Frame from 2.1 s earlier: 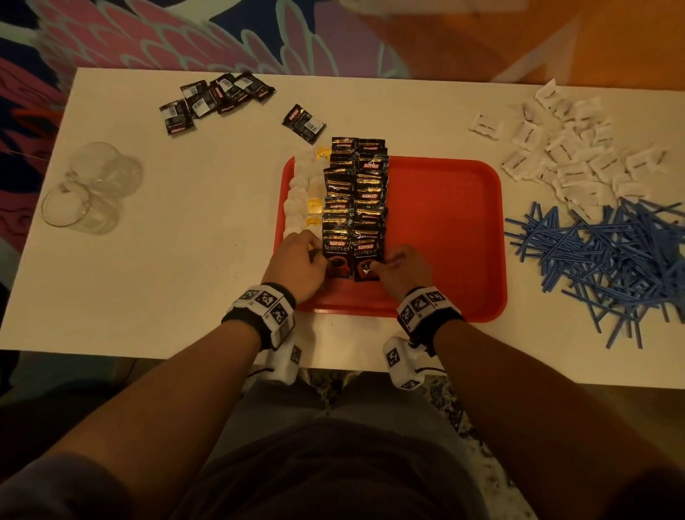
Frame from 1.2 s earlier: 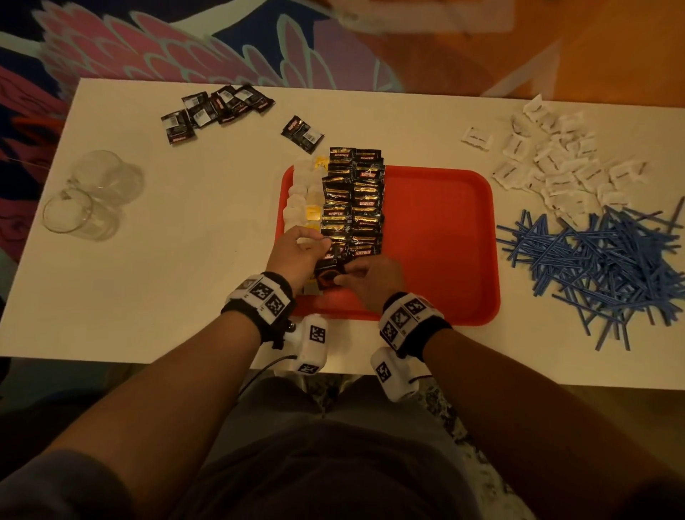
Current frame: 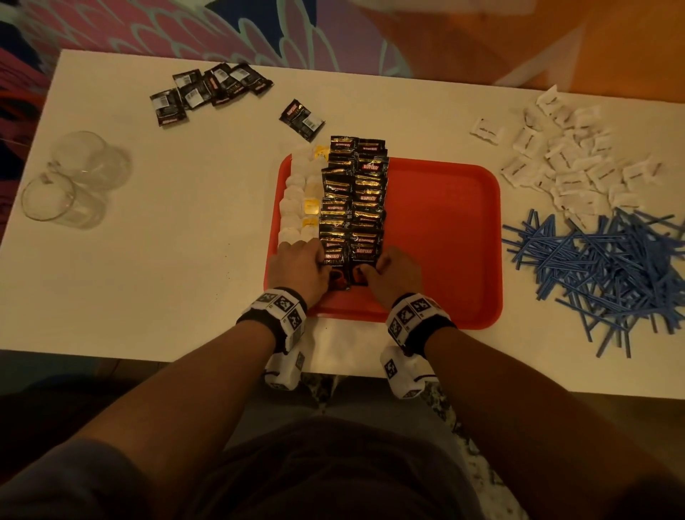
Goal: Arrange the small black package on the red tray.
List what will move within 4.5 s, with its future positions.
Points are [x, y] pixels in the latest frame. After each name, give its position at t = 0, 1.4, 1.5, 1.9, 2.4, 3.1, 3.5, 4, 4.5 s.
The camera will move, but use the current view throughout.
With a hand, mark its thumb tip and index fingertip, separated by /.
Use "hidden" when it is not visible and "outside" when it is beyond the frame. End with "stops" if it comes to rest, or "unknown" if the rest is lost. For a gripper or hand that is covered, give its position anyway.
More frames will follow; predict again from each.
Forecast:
bunch of black sachets: [218, 85] [178, 76] [172, 86] [147, 149] [170, 162] [140, 191] [144, 212] [139, 213] [130, 194]
small black sachet: [302, 119] [237, 83] [234, 100] [221, 177] [232, 182] [216, 229] [212, 247] hidden hidden
small black sachet: [168, 106] [168, 106] [168, 106] [168, 106] [145, 146] hidden hidden hidden hidden
left hand: [329, 263]/[320, 260] [242, 128]/[249, 108] [239, 146]/[247, 124] [224, 227]/[237, 198] [185, 181]/[175, 158] [184, 237]/[174, 216] [173, 237]/[158, 212] [188, 212]/[180, 223] [167, 182]/[167, 181]
right hand: [363, 264]/[378, 268] [294, 208]/[299, 208] [281, 205]/[284, 202] [229, 194]/[236, 190] [234, 214]/[234, 182] [184, 210]/[210, 176] [204, 238]/[205, 213] [204, 224]/[195, 222] [193, 205]/[206, 198]

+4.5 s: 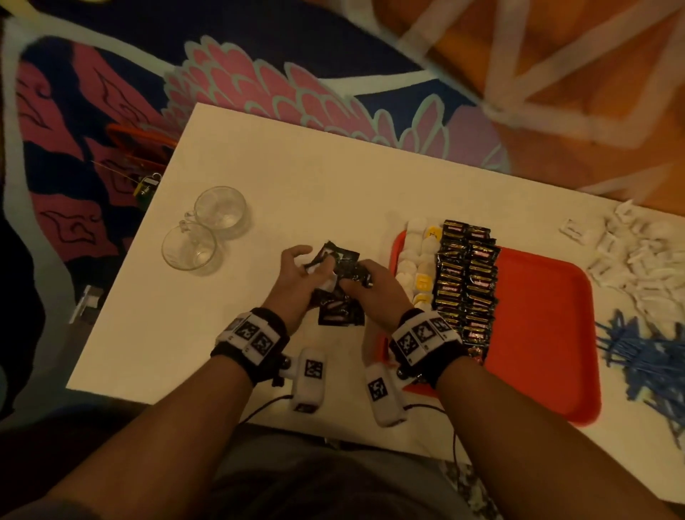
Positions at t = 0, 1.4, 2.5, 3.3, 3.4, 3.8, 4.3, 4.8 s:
bunch of black sachets: [339, 281] [476, 331] [531, 364] [492, 342] [475, 338] [462, 320] [467, 305] [473, 299]
left hand: [329, 256]/[317, 251] [492, 318]/[492, 309] [538, 348]/[541, 340] [511, 308]/[521, 307] [483, 305]/[510, 305] [494, 317]/[479, 290] [460, 281]/[465, 276] [463, 260]/[471, 284]
right hand: [340, 277]/[345, 270] [508, 327]/[514, 314] [570, 369]/[571, 373] [516, 324]/[520, 303] [511, 318]/[516, 300] [532, 272]/[521, 268] [513, 276]/[515, 285] [504, 273]/[508, 273]

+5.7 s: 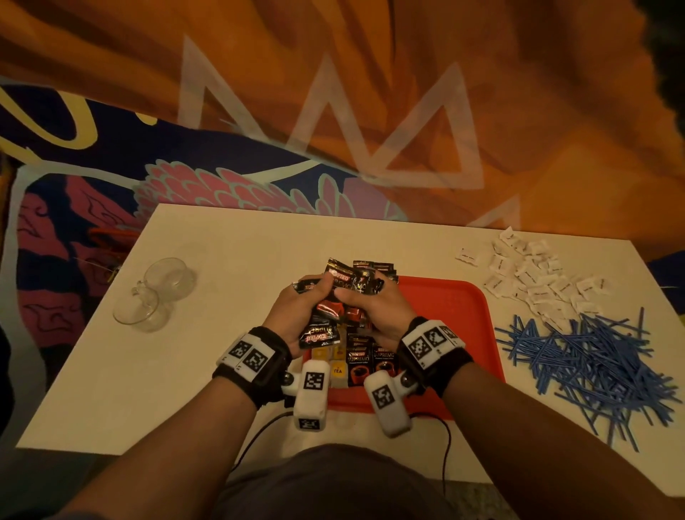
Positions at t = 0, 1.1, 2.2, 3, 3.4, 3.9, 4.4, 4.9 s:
bunch of black sachets: [332, 306] [324, 307] [338, 311] [335, 298] [334, 298] [340, 297] [353, 296] [360, 305]
left hand: [332, 275]/[341, 282] [309, 268]/[331, 294] [330, 283]/[341, 287] [323, 291]/[340, 285] [320, 299]/[330, 285] [334, 292]/[335, 277] [317, 275]/[322, 277] [360, 291]/[362, 290]
right hand: [334, 293]/[341, 278] [338, 293]/[349, 284] [340, 302]/[343, 284] [340, 291]/[347, 292] [361, 295]/[345, 281] [355, 284]/[361, 280] [356, 297]/[359, 273] [345, 269]/[341, 272]

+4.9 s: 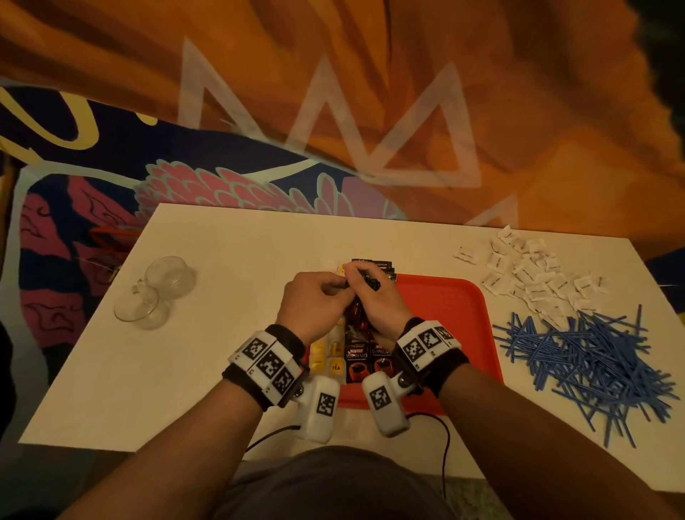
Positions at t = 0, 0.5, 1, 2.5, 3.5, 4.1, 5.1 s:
bunch of black sachets: [356, 300] [376, 286] [363, 299] [394, 281] [373, 283] [365, 300] [320, 362]
black sachet with red cup print: hidden hidden hidden hidden hidden [382, 311] [384, 368]
left hand: [356, 287]/[359, 285] [340, 286]/[339, 276] [362, 308]/[372, 305] [397, 261]/[406, 264] [394, 283]/[402, 274] [387, 287]/[378, 273] [333, 336]/[335, 335]
right hand: [341, 265]/[337, 267] [361, 275]/[362, 251] [354, 290]/[341, 265] [375, 313]/[367, 270] [385, 282]/[402, 235] [381, 309]/[386, 298] [392, 370]/[398, 368]

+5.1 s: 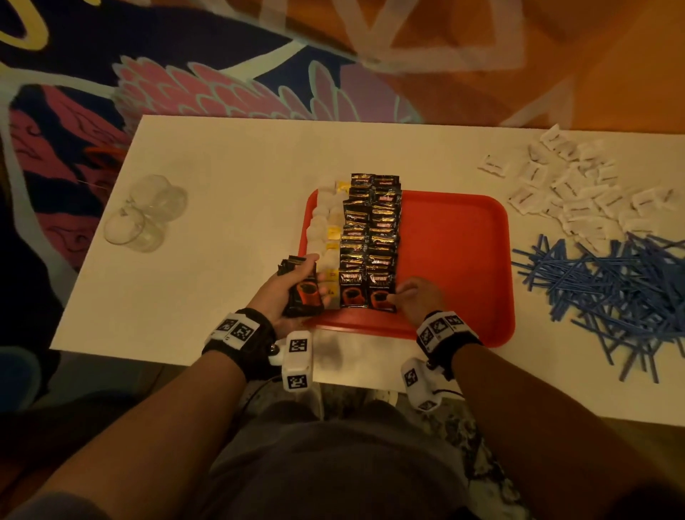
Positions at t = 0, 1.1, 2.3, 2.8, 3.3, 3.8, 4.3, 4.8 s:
bunch of black sachets: [302, 287] [326, 280] [295, 284] [282, 297] [306, 288] [324, 265] [328, 272] [310, 296]
black sachet with red cup print: hidden [339, 289] [354, 304] stops
black sachet with red cup print: hidden hidden hidden hidden hidden [342, 286] [349, 292] [379, 305]
left hand: [315, 261]/[320, 259] [349, 275]/[342, 261] [312, 270]/[310, 265] [302, 282]/[300, 278] [316, 276]/[316, 271] [350, 262]/[341, 246] [348, 266]/[349, 255] [326, 281]/[327, 276]
right hand: [389, 295]/[396, 293] [347, 279]/[352, 282] [364, 305]/[369, 298] [358, 303]/[369, 302] [367, 293]/[375, 299] [346, 295]/[352, 290] [357, 297]/[360, 293] [384, 309]/[389, 307]

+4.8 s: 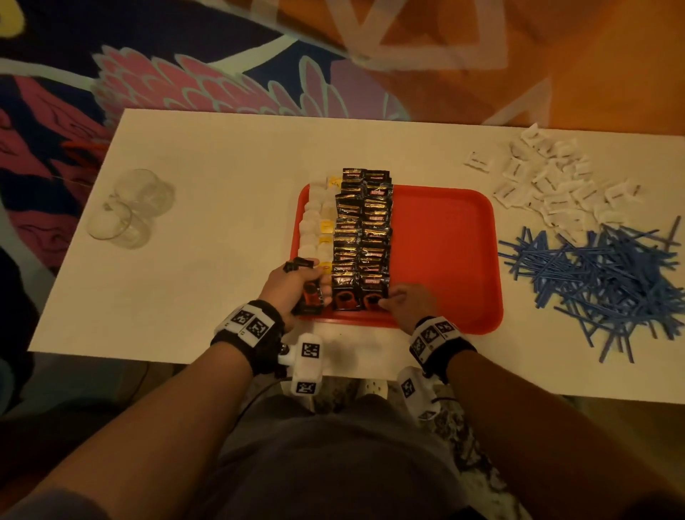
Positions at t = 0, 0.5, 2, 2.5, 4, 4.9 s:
bunch of black sachets: [307, 287] [291, 298] hidden [325, 230] [338, 200] [302, 244]
black sachet with red cup print: [346, 295] [346, 295] [350, 273] [348, 274] [348, 274] hidden
black sachet with red cup print: [374, 296] [372, 297] [376, 275] [375, 274] [375, 274] hidden
left hand: [322, 272]/[323, 267] [299, 284]/[306, 274] [338, 286]/[353, 264] [334, 235]/[330, 210] [363, 199]/[354, 189] [319, 220]/[316, 225]
right hand: [379, 300]/[383, 298] [378, 300]/[388, 296] [379, 288]/[371, 273] [378, 253]/[393, 244] [352, 213]/[358, 210] [360, 269]/[363, 262]

